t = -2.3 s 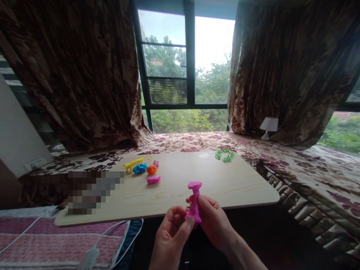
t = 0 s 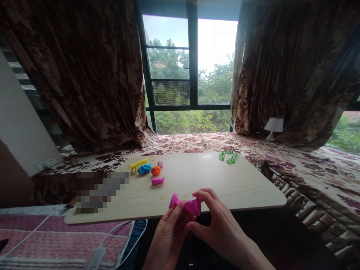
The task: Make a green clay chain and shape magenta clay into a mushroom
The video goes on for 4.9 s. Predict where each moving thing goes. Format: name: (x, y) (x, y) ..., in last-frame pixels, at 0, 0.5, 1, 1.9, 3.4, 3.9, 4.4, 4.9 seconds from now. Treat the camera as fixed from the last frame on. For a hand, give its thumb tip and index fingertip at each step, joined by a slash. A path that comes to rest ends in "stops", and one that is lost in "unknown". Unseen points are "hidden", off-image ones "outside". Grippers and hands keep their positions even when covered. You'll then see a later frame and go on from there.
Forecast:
magenta clay mushroom: (185, 205) (182, 205) (176, 206) (180, 204) (198, 235) (201, 239) (199, 234) (191, 195)
left hand: (185, 206)/(184, 202) (191, 208)/(191, 199) (186, 208)/(185, 203) (184, 205)/(186, 199) (190, 210)/(190, 202) (192, 213)/(193, 214) (191, 213)/(190, 208) (187, 185)/(189, 180)
right hand: (195, 221)/(194, 196) (197, 218)/(194, 197) (191, 220)/(188, 200) (195, 224)/(195, 194) (201, 206)/(197, 206) (197, 208)/(195, 214) (200, 201)/(193, 203) (194, 181)/(189, 182)

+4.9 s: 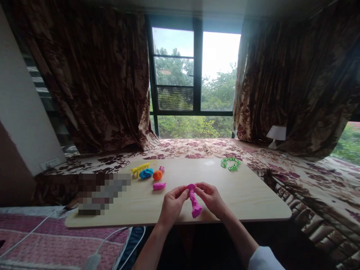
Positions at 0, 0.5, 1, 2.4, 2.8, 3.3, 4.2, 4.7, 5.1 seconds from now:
magenta clay mushroom: (194, 201) (195, 202) (196, 206) (197, 208) (193, 200) (192, 204) stops
left hand: (190, 191)/(192, 186) (189, 192)/(192, 188) (190, 194)/(192, 192) (192, 197)/(192, 195) (188, 194)/(189, 191) (190, 195)/(191, 192) stops

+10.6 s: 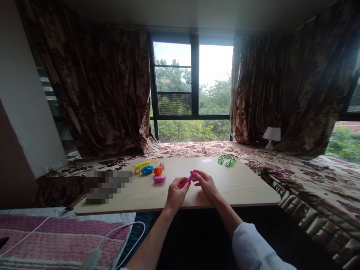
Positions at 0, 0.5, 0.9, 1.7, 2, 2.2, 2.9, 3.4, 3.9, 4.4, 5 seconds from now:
left hand: (190, 182)/(189, 178) (190, 182)/(191, 180) (190, 182)/(191, 180) (187, 177)/(189, 175) (185, 176)/(187, 173) (187, 177)/(187, 173) (192, 180)/(192, 175) stops

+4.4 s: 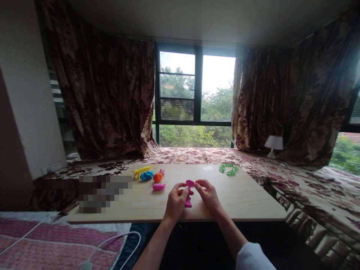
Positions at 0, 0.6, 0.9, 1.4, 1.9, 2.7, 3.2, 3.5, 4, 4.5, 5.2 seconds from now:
left hand: (190, 187)/(189, 185) (192, 189)/(190, 186) (192, 190)/(191, 187) (193, 190)/(192, 187) (191, 188)/(191, 187) (192, 189)/(194, 187) (192, 191)/(195, 188) (191, 188)/(193, 185) (192, 189)/(194, 189) (193, 189)/(194, 189) (192, 189)/(194, 193)

